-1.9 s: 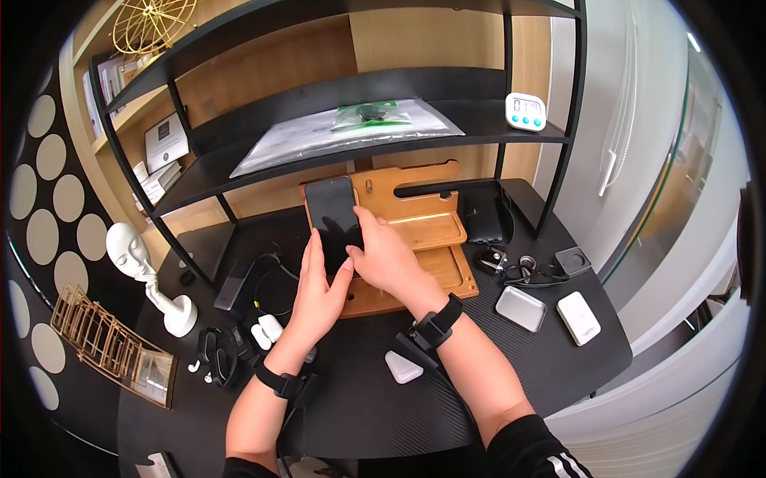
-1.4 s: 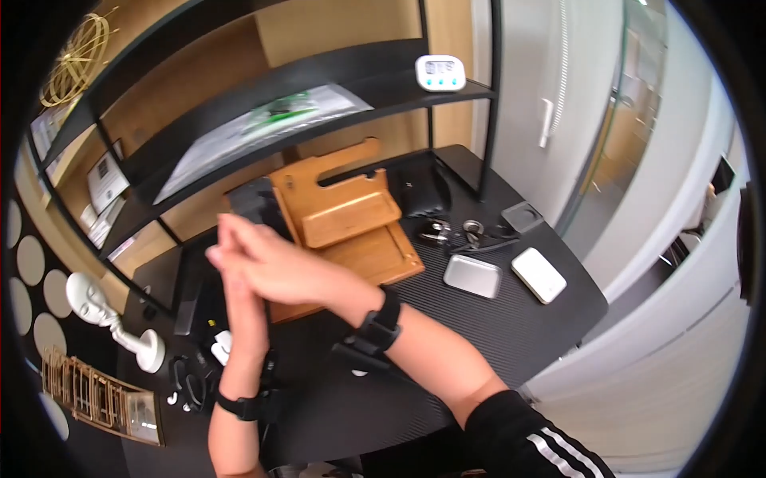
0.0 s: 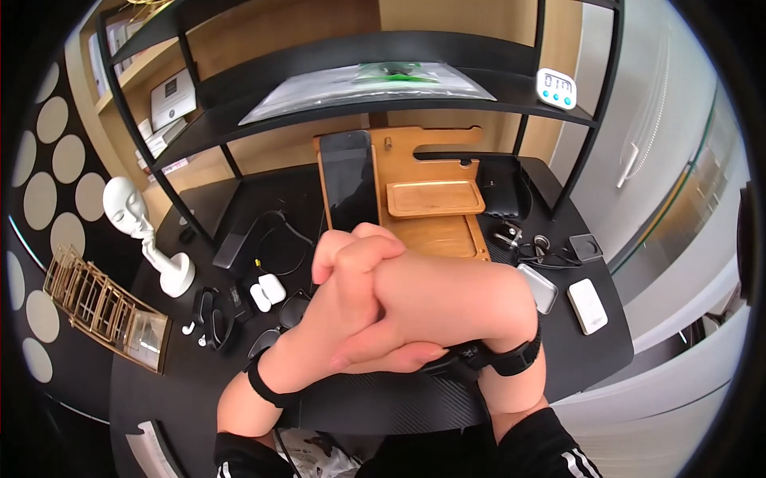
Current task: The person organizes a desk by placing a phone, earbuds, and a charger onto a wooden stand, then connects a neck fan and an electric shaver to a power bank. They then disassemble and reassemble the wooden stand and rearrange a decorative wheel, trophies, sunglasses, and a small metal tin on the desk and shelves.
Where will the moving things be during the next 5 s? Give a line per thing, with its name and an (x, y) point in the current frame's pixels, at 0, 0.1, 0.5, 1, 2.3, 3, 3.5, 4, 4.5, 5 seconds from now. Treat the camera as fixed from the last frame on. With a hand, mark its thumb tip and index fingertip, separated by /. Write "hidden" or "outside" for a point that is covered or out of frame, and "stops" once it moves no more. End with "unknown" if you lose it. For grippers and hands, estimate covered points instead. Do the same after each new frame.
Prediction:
wide white earbud case: (267, 292) (267, 292) (267, 292) (267, 292) (279, 284) (313, 210) (344, 264) (335, 215) (320, 220) (350, 211)
left hand: (440, 367)/(404, 244) (443, 362)/(408, 244) (433, 356)/(401, 249) (420, 331)/(401, 248) (275, 301)/(277, 268) (314, 234)/(305, 179) (325, 203)/(353, 227) (297, 187)/(329, 196) (279, 187)/(321, 189) (336, 209)/(348, 199)
right hand: (346, 348)/(381, 320) (344, 344)/(369, 308) (345, 354)/(371, 310) (356, 357)/(395, 310) (357, 323)/(359, 277) (339, 227)/(333, 199) (343, 201)/(347, 202) (331, 242)/(347, 210) (342, 234)/(320, 187) (355, 232)/(346, 193)

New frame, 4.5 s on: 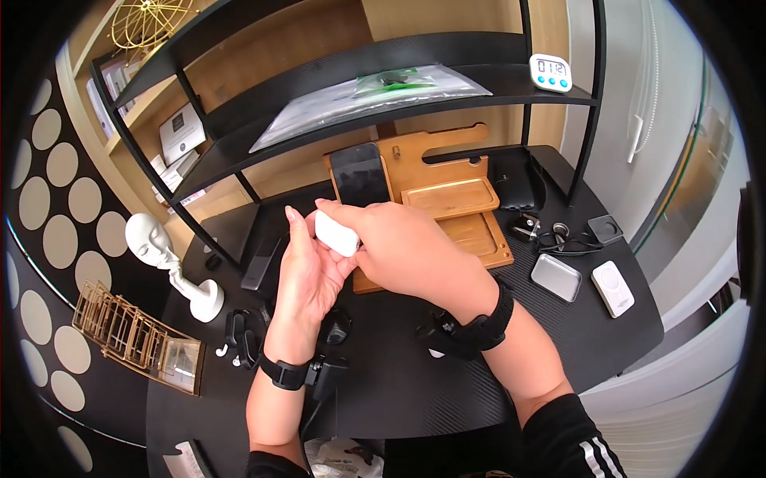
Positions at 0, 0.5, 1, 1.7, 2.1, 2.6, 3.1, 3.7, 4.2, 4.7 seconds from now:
wide white earbud case: (336, 234) (363, 223) (440, 274) (440, 250) (427, 251) stops
left hand: (294, 208)/(335, 205) (351, 222)/(362, 212) (417, 303)/(407, 270) (414, 314)/(401, 293) (413, 316)/(400, 299) (413, 321)/(399, 306) (406, 319)/(388, 306) (342, 295)/(327, 274) (360, 304)/(338, 287) (392, 328)/(375, 303)
right hand: (359, 246)/(333, 204) (371, 242)/(358, 206) (451, 266)/(443, 252) (446, 246)/(444, 236) (439, 263)/(438, 248) (436, 266)/(437, 239) (421, 249)/(436, 213) (409, 299)/(406, 256) (484, 301)/(472, 271) (453, 306)/(458, 290)

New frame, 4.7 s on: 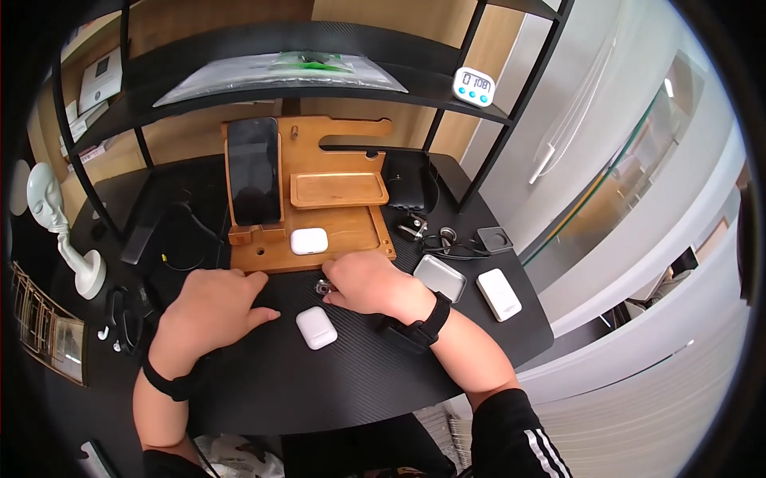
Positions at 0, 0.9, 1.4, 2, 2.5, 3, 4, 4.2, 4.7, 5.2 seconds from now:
electric shaver head cap: (324, 287) (288, 245) (288, 237) (299, 245) (309, 253) (300, 280) (295, 294) stops
electric shaver body: (413, 227) (413, 227) hidden hidden (401, 224) (378, 269) (359, 274) (364, 276) (363, 284) (359, 279)
left hand: (269, 316)/(252, 287) (299, 259)/(296, 236) (294, 250)/(280, 219) unknown
right hand: (332, 298)/(338, 281) (307, 236)/(293, 248) (407, 190)/(411, 180) (411, 231)/(411, 213) (424, 203)/(394, 198) (394, 253)/(359, 254) (376, 272)/(354, 250) (373, 279)/(355, 249) (363, 301)/(351, 253) (368, 289)/(348, 260)

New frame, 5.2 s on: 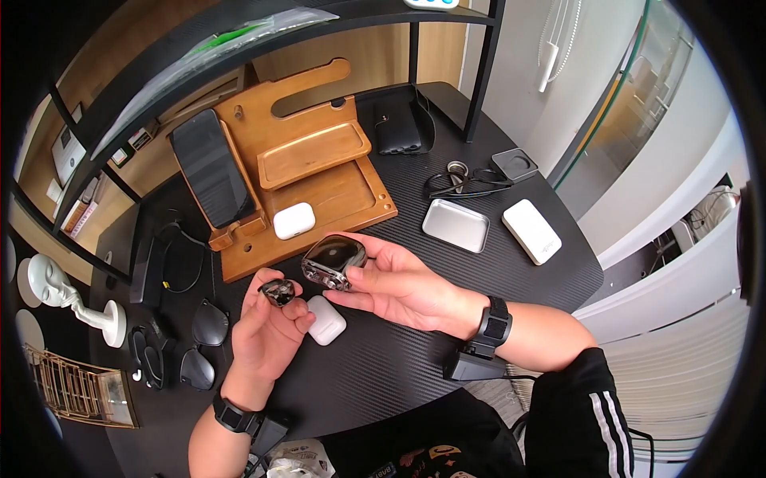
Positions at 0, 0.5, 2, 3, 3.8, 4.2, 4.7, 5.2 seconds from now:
electric shaver head cap: (278, 292) (280, 292) (283, 294) (290, 296) (304, 308) (305, 314) (336, 278) (365, 274)
electric shaver body: (334, 262) (361, 268) (359, 271) (356, 266) (339, 292) (330, 303) (356, 279) (372, 269)
left hand: (256, 295)/(273, 273) (258, 297)/(276, 274) (261, 291)/(295, 258) (270, 297)/(288, 274) (285, 295)/(301, 256) (292, 303)/(304, 259) (285, 296)/(311, 266) (292, 296)/(315, 272)
right hand: (352, 270)/(327, 236) (374, 226)/(346, 273) (371, 249)/(345, 268) (366, 247)/(341, 251) (343, 292)/(322, 268) (336, 316)/(313, 275) (359, 256)/(329, 266) (374, 246)/(335, 257)

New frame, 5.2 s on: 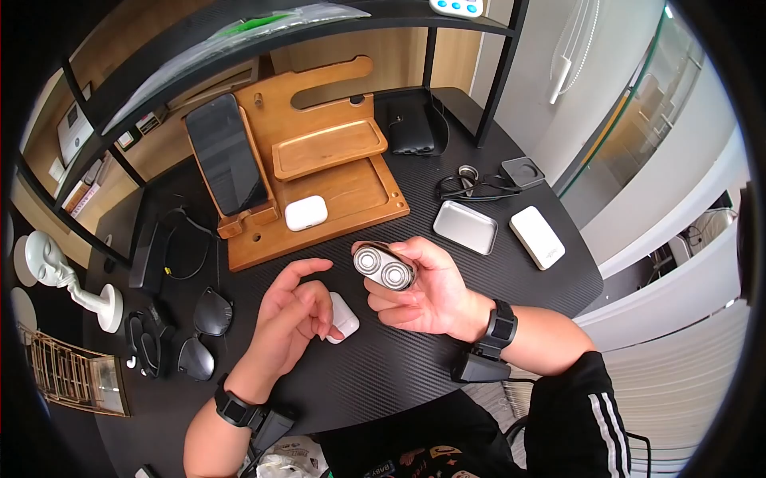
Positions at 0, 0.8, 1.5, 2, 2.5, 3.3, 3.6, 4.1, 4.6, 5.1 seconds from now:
electric shaver head cap: (382, 268) (348, 292) (366, 276) (363, 299) (378, 306) (368, 303) (366, 305) (363, 281) (361, 283) hidden
electric shaver body: (389, 263) (367, 281) (363, 260) (364, 281) (374, 288) (365, 285) (363, 286) (366, 269) stops
right hand: (392, 240)/(353, 249) (376, 269)/(347, 254) (366, 252)/(362, 249) (360, 274)/(347, 264) (365, 290)/(363, 270) (364, 287)/(370, 258) (364, 307)/(361, 265) (375, 276)/(367, 249) (370, 265)/(364, 247) (354, 312)/(348, 287)

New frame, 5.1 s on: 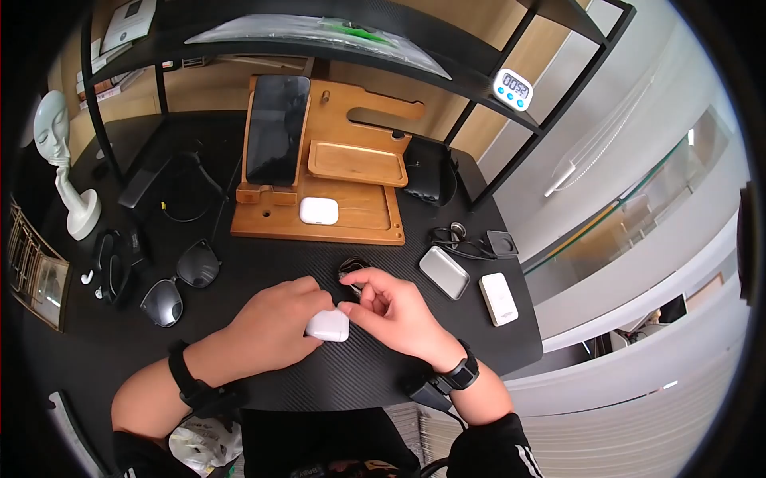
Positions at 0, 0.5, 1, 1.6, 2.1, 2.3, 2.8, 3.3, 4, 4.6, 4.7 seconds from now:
tall white earbud case: (328, 325) (335, 309) (336, 310) (126, 277) (70, 319) (87, 317) (88, 315) (91, 321) (92, 323) stops
white earbud: (98, 292) (98, 292) (98, 292) (98, 292) (98, 292) hidden hidden hidden (59, 302) (68, 312) (67, 307)
left hand: (320, 340)/(326, 314) (327, 330)/(331, 297) (327, 331)/(333, 300) (145, 317)/(140, 274) (67, 312)/(76, 317) (77, 313)/(90, 317) (90, 323)/(91, 311) (97, 329)/(90, 308) stops
right hand: (346, 307)/(347, 285) (341, 312)/(332, 289) (353, 307)/(334, 265) (413, 245)/(395, 244) (130, 322)/(121, 302) (93, 299)/(83, 279) (94, 293)/(99, 292) (98, 291)/(103, 291) (65, 306)/(61, 298) (72, 313)/(72, 301) (70, 312)/(70, 301)

